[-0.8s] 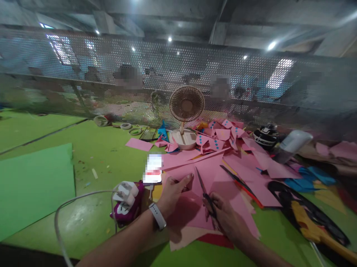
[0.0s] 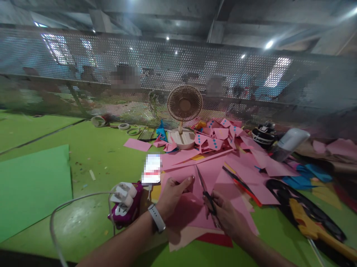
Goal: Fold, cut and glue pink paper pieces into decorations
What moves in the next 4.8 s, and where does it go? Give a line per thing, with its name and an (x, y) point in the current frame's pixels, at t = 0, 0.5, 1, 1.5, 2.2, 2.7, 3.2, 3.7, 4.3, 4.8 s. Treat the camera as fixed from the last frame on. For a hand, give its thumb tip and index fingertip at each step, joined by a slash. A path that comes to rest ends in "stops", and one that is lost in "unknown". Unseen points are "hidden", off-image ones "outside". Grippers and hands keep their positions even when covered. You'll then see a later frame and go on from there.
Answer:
black-handled scissors: (206, 195) (206, 195) (206, 195) (206, 194) (207, 194) (207, 194) (212, 188) hidden hidden (239, 174)
folded pink paper piece: (194, 183) (194, 183) (194, 183) (194, 183) (194, 182) (195, 182) (186, 172) (190, 176) (195, 185) (205, 196)
left hand: (194, 177)/(189, 191) (194, 177)/(189, 190) (194, 178)/(190, 190) (193, 178)/(193, 187) (194, 177)/(194, 185) (194, 177)/(194, 183) (184, 169)/(183, 179) (187, 172)/(182, 179) (192, 175)/(183, 186) (201, 186)/(201, 193)
right hand: (203, 197)/(207, 206) (202, 197)/(206, 205) (203, 197)/(208, 207) (203, 198)/(208, 207) (203, 199)/(209, 207) (203, 198)/(209, 205) (209, 193)/(211, 195) unknown

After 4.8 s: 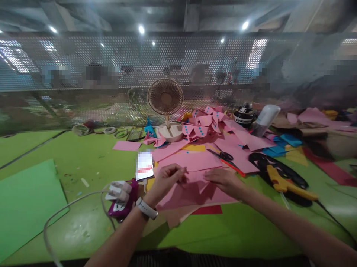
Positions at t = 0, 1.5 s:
left hand: (186, 170)/(188, 177) (195, 186)/(199, 175)
right hand: (211, 179)/(203, 180) (204, 172)/(208, 177)

